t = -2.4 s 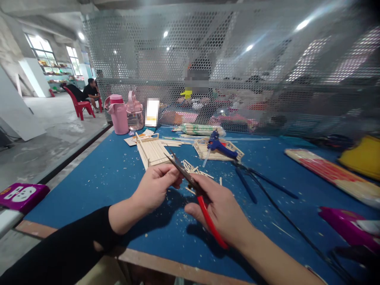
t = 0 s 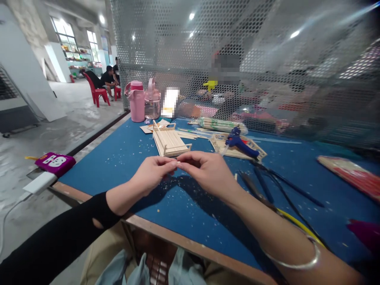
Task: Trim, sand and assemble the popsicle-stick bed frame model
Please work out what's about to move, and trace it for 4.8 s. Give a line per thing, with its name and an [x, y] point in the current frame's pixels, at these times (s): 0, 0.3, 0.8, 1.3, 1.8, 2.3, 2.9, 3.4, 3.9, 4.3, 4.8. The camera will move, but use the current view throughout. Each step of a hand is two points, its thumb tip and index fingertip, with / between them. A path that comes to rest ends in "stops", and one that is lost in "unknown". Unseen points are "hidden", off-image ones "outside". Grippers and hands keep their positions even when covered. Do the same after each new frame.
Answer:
wooden stick bed frame model: [169, 142] [169, 142] [168, 141] [169, 140] [169, 141] [168, 141] [170, 142] [175, 143] [180, 137] [181, 143] [177, 140]
short wooden stick piece: [177, 162] [171, 154] [169, 152] [168, 150] [168, 152] [178, 145] hidden hidden hidden hidden hidden
left hand: [180, 163]/[181, 166] [167, 155]/[170, 155] [168, 157]/[166, 157] [169, 153]/[168, 155] [167, 153]/[167, 154] [166, 153]/[167, 155] [165, 153]/[166, 155] [166, 153]/[165, 156] [172, 142]/[170, 144] [171, 150]/[170, 153] [175, 151]/[174, 154]
right hand: [178, 162]/[174, 164] [172, 153]/[168, 155] [171, 152]/[166, 150] [170, 151]/[166, 150] [173, 154]/[167, 151] [179, 146]/[174, 144] [217, 154]/[217, 156] [200, 169]/[201, 172] [198, 170]/[196, 173] [203, 163]/[201, 167] [177, 147]/[176, 147]

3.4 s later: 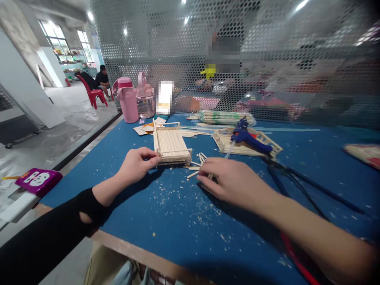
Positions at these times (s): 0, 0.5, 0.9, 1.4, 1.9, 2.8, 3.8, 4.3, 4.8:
wooden stick bed frame model: [171, 146] [177, 137] [174, 143] [165, 142] [167, 144] [170, 145] [171, 144] [172, 144] [169, 144]
left hand: [160, 159]/[160, 161] [167, 146]/[165, 148] [166, 155]/[165, 159] [170, 157]/[169, 160] [169, 155]/[172, 149] [169, 152]/[170, 154] [156, 138]/[156, 139] [157, 139]/[157, 141] [158, 140]/[158, 143]
right hand: [202, 174]/[203, 177] [200, 175]/[198, 178] [204, 171]/[203, 174] [172, 153]/[170, 153] [172, 149]/[174, 155] [172, 150]/[170, 151] [232, 171]/[226, 175] [221, 160]/[217, 164] [220, 160]/[221, 168]

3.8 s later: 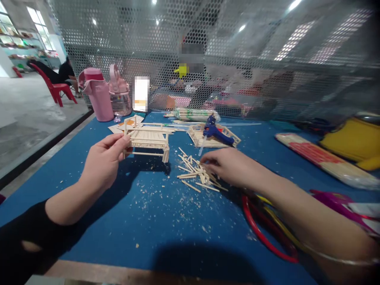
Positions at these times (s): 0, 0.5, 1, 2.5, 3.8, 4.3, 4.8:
left hand: [132, 135]/[132, 136] [133, 137]/[134, 138] [135, 138]/[136, 141] [136, 138]/[139, 142] [136, 137]/[138, 139] stops
right hand: [205, 162]/[200, 167] [196, 153]/[193, 157] [195, 154]/[196, 160] [127, 131]/[136, 134] [131, 130]/[135, 131] stops

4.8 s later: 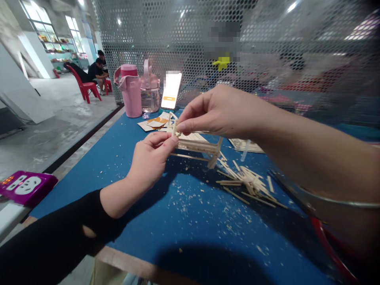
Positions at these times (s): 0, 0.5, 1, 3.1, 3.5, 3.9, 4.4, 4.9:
left hand: [178, 137]/[180, 138] [178, 136]/[180, 136] [179, 136]/[181, 138] [176, 136]/[177, 141] [176, 136]/[180, 143] [177, 137]/[179, 144] [180, 142]/[182, 150] [188, 148]/[190, 154]

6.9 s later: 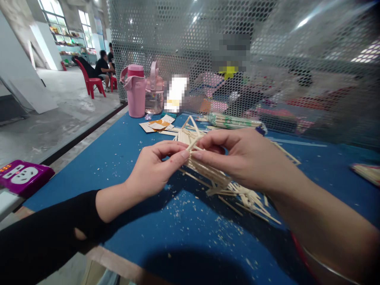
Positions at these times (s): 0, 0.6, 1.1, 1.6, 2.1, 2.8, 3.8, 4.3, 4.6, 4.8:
wooden stick bed frame model: [202, 162] [205, 164] [199, 154] [203, 158] [189, 149] [189, 147] [196, 158] [197, 160] [197, 160] [200, 161]
short wooden stick piece: hidden hidden hidden hidden [154, 189] hidden [188, 144] stops
left hand: [190, 153]/[193, 156] [193, 155]/[194, 155] [184, 144]/[185, 148] [188, 147]/[191, 151] [175, 133]/[175, 136] [179, 138]/[179, 144] [186, 145]/[190, 150] [187, 147]/[191, 152] [187, 148]/[191, 152] [189, 146]/[195, 149]
right hand: [189, 152]/[196, 160] [188, 154]/[199, 161] [249, 117]/[244, 115] [209, 135]/[206, 123] [181, 198]/[178, 208] [162, 189]/[161, 197] [191, 133]/[191, 142] stops

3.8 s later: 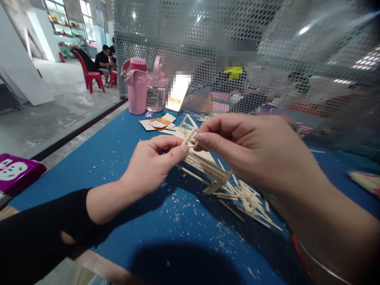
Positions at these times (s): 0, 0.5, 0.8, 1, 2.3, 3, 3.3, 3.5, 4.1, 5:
wooden stick bed frame model: [201, 160] [202, 162] [202, 162] [206, 164] [258, 206] [237, 204] [263, 233] [249, 203] [223, 175] [232, 170]
left hand: [191, 146]/[194, 151] [192, 148]/[196, 153] [192, 148]/[196, 153] [195, 147]/[200, 150] [250, 161]/[238, 170] [256, 154]/[240, 166] [296, 186]/[272, 194] [265, 169]/[249, 170] [218, 189]/[216, 187] [233, 171]/[219, 138]
right hand: [198, 133]/[197, 142] [199, 135]/[196, 144] [199, 136]/[195, 145] [200, 135]/[195, 143] [279, 156]/[286, 153] [289, 166]/[296, 168] [288, 217]/[265, 193] [264, 205]/[239, 184] [222, 196]/[212, 194] [237, 157]/[231, 169]

